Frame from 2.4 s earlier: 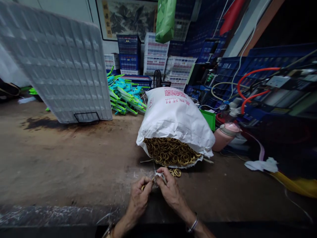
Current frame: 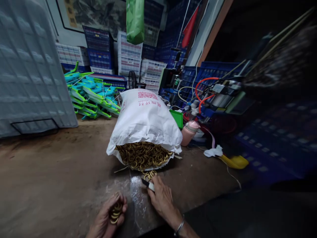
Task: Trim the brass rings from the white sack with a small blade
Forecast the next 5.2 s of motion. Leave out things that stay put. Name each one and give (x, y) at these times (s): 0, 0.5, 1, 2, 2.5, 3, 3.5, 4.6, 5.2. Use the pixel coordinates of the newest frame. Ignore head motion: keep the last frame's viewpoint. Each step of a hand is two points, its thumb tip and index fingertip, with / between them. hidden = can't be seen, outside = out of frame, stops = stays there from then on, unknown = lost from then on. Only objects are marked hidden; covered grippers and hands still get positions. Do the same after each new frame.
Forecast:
small blade with white handle: (149, 185) (140, 182) (142, 186) (131, 197) (140, 184) (148, 178) (145, 185) (134, 194) (134, 196)
handful of brass rings: (116, 212) (120, 205) (118, 204) (115, 204) (114, 214) (120, 212) (126, 210) (114, 203) (115, 206)
brass ring: (147, 178) (132, 196) (129, 194) (129, 199) (129, 202) hidden hidden hidden hidden
left hand: (121, 194)/(122, 197) (131, 198)/(129, 190) (125, 195)/(128, 197) (126, 194)/(123, 203) (128, 201)/(127, 209) unknown
right hand: (153, 189)/(150, 184) (133, 192)/(133, 190) (134, 186)/(134, 194) (137, 201)/(129, 199) (146, 191)/(141, 186) (150, 182)/(148, 173) (140, 186)/(138, 185) (138, 199)/(132, 197) (140, 201)/(133, 195)

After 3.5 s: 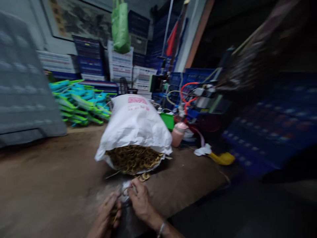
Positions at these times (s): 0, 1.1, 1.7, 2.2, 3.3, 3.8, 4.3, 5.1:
small blade with white handle: (134, 189) (124, 200) (124, 202) (146, 178) (130, 184) (128, 184) (128, 186) (126, 189)
handful of brass rings: (113, 217) (102, 210) (102, 213) (107, 222) (103, 213) (104, 213) (106, 213) (105, 220)
brass ring: hidden hidden hidden (141, 179) (119, 195) (117, 199) (117, 202) (115, 202)
left hand: (116, 195)/(118, 198) (115, 197)/(115, 207) (116, 201)/(114, 213) (113, 199)/(117, 207) (109, 195)/(111, 194) (114, 205)/(118, 198) (114, 205)/(118, 200) (113, 201)/(115, 208)
right hand: (129, 190)/(127, 190) (127, 204)/(121, 203) (131, 206)/(124, 201) (145, 179)/(146, 175) (122, 188)/(122, 189) (117, 193)/(120, 193) (117, 196)/(122, 195) (117, 191)/(119, 203)

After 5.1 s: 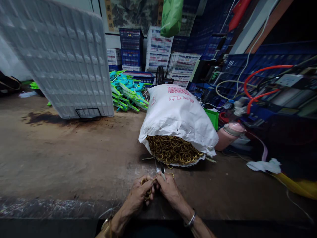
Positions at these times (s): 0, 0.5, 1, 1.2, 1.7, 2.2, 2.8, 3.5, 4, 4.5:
small blade with white handle: (163, 175) (164, 178) (156, 182) (156, 182) (155, 178) (158, 175) (159, 177) (156, 182) (156, 189) (155, 187)
handful of brass rings: (147, 192) (146, 192) (143, 184) (142, 184) (143, 197) (141, 195) (142, 193) (141, 197) (141, 197) (141, 200)
brass ring: (154, 181) (153, 178) (152, 180) (151, 181) (150, 183) (148, 180) (148, 184) (147, 183) (148, 183) (146, 185)
left hand: (154, 180)/(155, 186) (151, 177)/(150, 183) (151, 178)/(149, 185) (151, 179)/(150, 187) (148, 183)/(147, 188) (145, 180)/(146, 186) (148, 178)/(147, 182) (146, 181)/(146, 185) (147, 182)/(147, 185) (147, 185)/(146, 187)
right hand: (156, 173)/(156, 184) (157, 176)/(157, 184) (163, 189)/(155, 184) (163, 190)/(155, 186) (158, 183)/(155, 185) (149, 178)/(151, 186) (150, 178)/(153, 183) (147, 181)/(146, 182) (162, 193)/(154, 189) (165, 189)/(158, 185)

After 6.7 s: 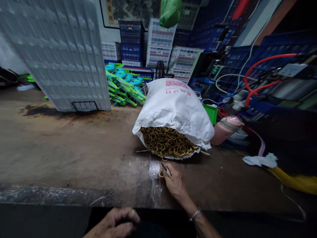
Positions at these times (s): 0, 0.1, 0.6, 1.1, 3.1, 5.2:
small blade with white handle: (167, 171) (167, 172) (168, 173) (165, 172) (157, 176) hidden
brass ring: (161, 174) (158, 177) (159, 183) (156, 180) hidden hidden
left hand: (134, 221)/(138, 219) (140, 204)/(143, 198) (157, 188)/(162, 189) (157, 181)/(156, 189) unknown
right hand: (164, 171)/(162, 172) (161, 171)/(161, 175) (158, 178)/(158, 179) (155, 174)/(155, 180) (165, 180)/(161, 176) (144, 235)/(145, 228)

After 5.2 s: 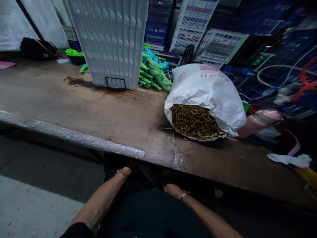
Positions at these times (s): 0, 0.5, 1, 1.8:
crumpled white bag: hidden hidden (153, 177) (147, 179)

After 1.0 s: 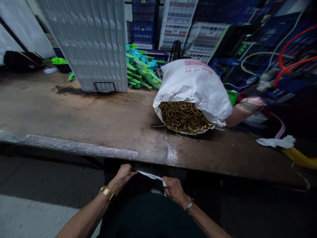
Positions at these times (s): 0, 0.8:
crumpled white bag: (151, 176) (143, 179)
left hand: (135, 159)/(136, 159) (129, 168)/(122, 170)

